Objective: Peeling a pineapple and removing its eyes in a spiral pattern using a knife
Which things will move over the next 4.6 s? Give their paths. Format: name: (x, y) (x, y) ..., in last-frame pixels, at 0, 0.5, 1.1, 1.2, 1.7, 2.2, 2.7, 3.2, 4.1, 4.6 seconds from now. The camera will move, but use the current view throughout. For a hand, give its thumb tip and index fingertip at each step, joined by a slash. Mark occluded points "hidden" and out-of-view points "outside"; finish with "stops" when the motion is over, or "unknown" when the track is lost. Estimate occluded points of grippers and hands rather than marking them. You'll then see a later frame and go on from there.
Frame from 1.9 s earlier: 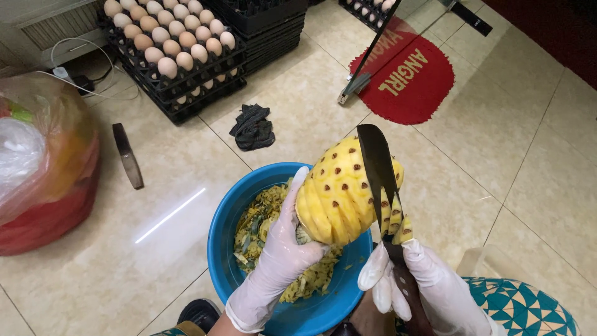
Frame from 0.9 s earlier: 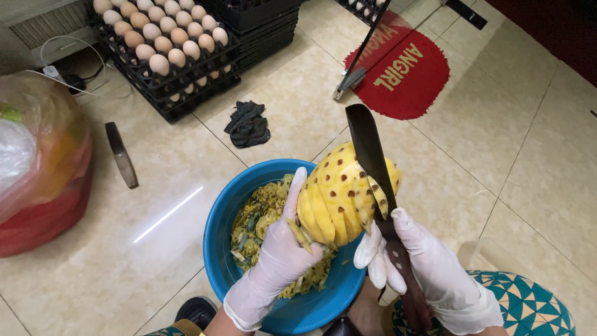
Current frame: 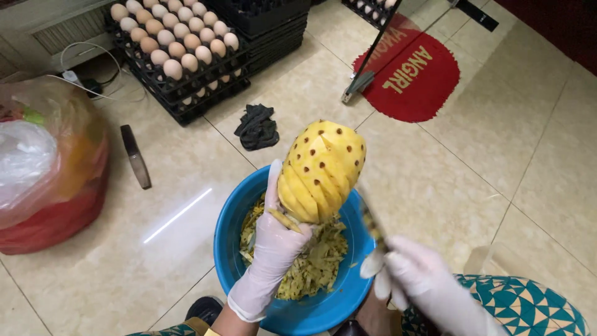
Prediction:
peeled yellow pineapple: (321, 172) (318, 166) (323, 166) (324, 168) (334, 178) (337, 177) (345, 181) (350, 186) (330, 171) (334, 173)
large dark knife with wooden handle: (377, 237) (357, 243) (360, 243) (358, 239) (370, 234) (374, 235) (373, 231) (371, 224) (373, 240) (370, 237)
left hand: (318, 215)/(273, 165) (302, 219)/(262, 161) (302, 222)/(260, 164) (303, 224)/(264, 167) (317, 225)/(283, 166) (322, 223)/(286, 165) (323, 225)/(288, 166) (319, 230)/(297, 170) (306, 224)/(273, 162) (311, 226)/(275, 167)
right hand: (388, 250)/(370, 272) (363, 263)/(365, 264) (361, 261)/(367, 268) (356, 253)/(358, 259) (373, 249)/(350, 283) (386, 241)/(355, 287) (384, 240)/(356, 286) (379, 223)/(349, 270) (376, 259)/(369, 273) (370, 253)/(363, 268)

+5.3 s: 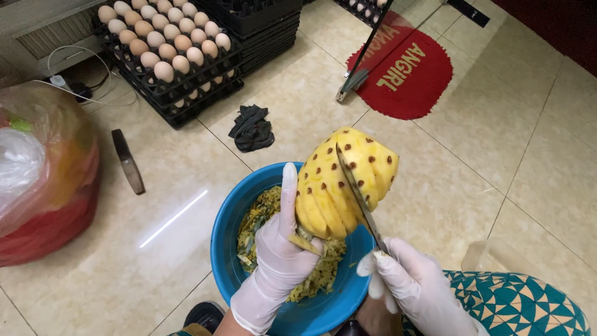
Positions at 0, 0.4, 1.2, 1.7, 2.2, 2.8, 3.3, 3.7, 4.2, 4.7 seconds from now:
peeled yellow pineapple: (345, 183) (349, 186) (342, 183) (343, 183) (348, 188) (349, 190) (327, 181) (294, 166) (277, 147) (292, 143)
large dark knife with wooden handle: (373, 231) (367, 216) (384, 229) (386, 230) (383, 224) (381, 214) (392, 216) (329, 287) (358, 247) (375, 277)
left hand: (315, 234)/(284, 173) (329, 231)/(288, 180) (335, 224)/(289, 172) (333, 225)/(288, 172) (329, 229)/(291, 175) (320, 236)/(291, 178) (294, 229)/(285, 180) (272, 213)/(248, 171) (265, 207)/(227, 165) (279, 199)/(241, 158)
right hand: (376, 249)/(361, 268) (366, 230)/(352, 246) (396, 232)/(356, 278) (394, 231)/(357, 277) (391, 226)/(355, 271) (391, 210)/(352, 263) (401, 209)/(355, 263) (342, 297)/(323, 326) (359, 259)/(362, 234) (402, 292)/(385, 275)

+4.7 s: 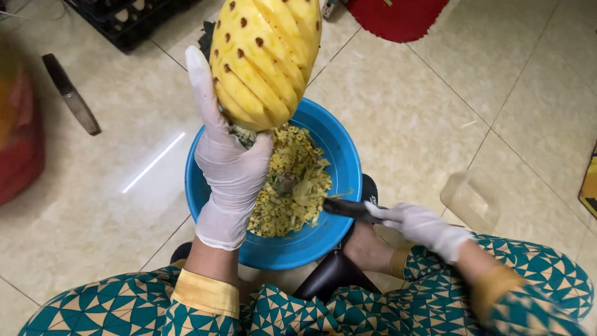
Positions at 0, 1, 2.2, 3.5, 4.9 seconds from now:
peeled yellow pineapple: (264, 56) (374, 133) (342, 102) (214, 61) (239, 70)
large dark knife with wooden handle: (359, 211) (403, 70) (463, 71) (287, 151) (337, 141)
left hand: (254, 133)/(194, 73) (360, 210)/(325, 91) (344, 165)/(267, 54) (100, 60)/(182, 18) (266, 128)/(153, 60)
right hand: (385, 224)/(370, 209) (412, 109)/(366, 108) (454, 95)/(408, 103) (287, 182)/(295, 181) (356, 157)/(291, 225)

